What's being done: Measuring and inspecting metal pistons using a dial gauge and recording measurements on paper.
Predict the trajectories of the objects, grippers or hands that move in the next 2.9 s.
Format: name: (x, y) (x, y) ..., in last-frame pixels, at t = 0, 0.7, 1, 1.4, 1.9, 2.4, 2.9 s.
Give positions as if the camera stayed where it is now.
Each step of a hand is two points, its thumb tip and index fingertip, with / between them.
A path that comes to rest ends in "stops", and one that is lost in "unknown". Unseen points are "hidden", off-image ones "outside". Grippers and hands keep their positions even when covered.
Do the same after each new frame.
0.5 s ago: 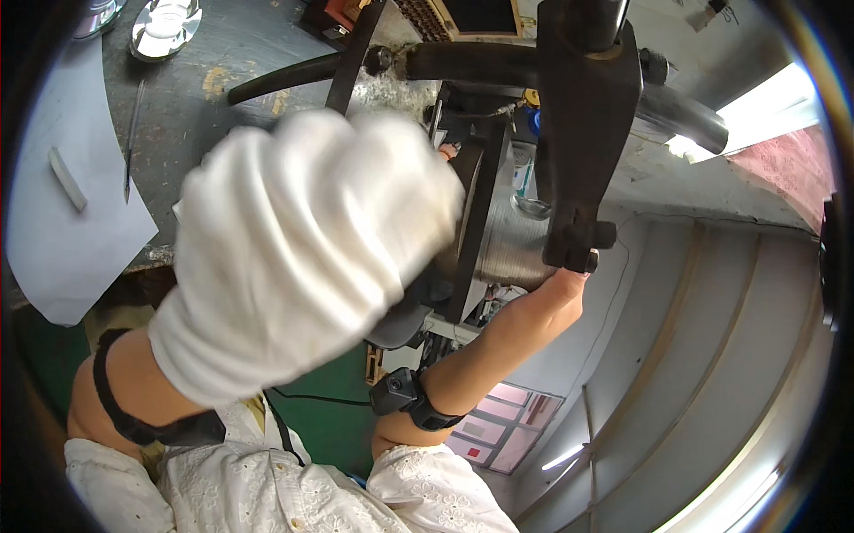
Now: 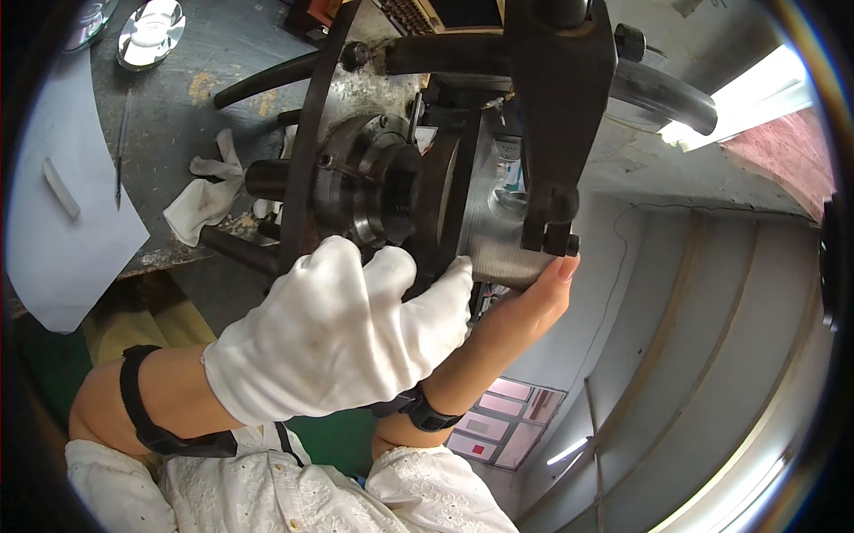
left hand: (421, 309)/(425, 285) (415, 310)/(423, 287) (419, 314)/(422, 296) (421, 316)/(420, 293) (418, 315)/(417, 300) (413, 318)/(418, 303) (399, 313)/(417, 301)
right hand: (573, 262)/(553, 223) (571, 286)/(559, 225) (555, 281)/(563, 226) (573, 272)/(562, 224) (562, 273)/(561, 220) (594, 287)/(563, 210) (555, 264)/(561, 198)

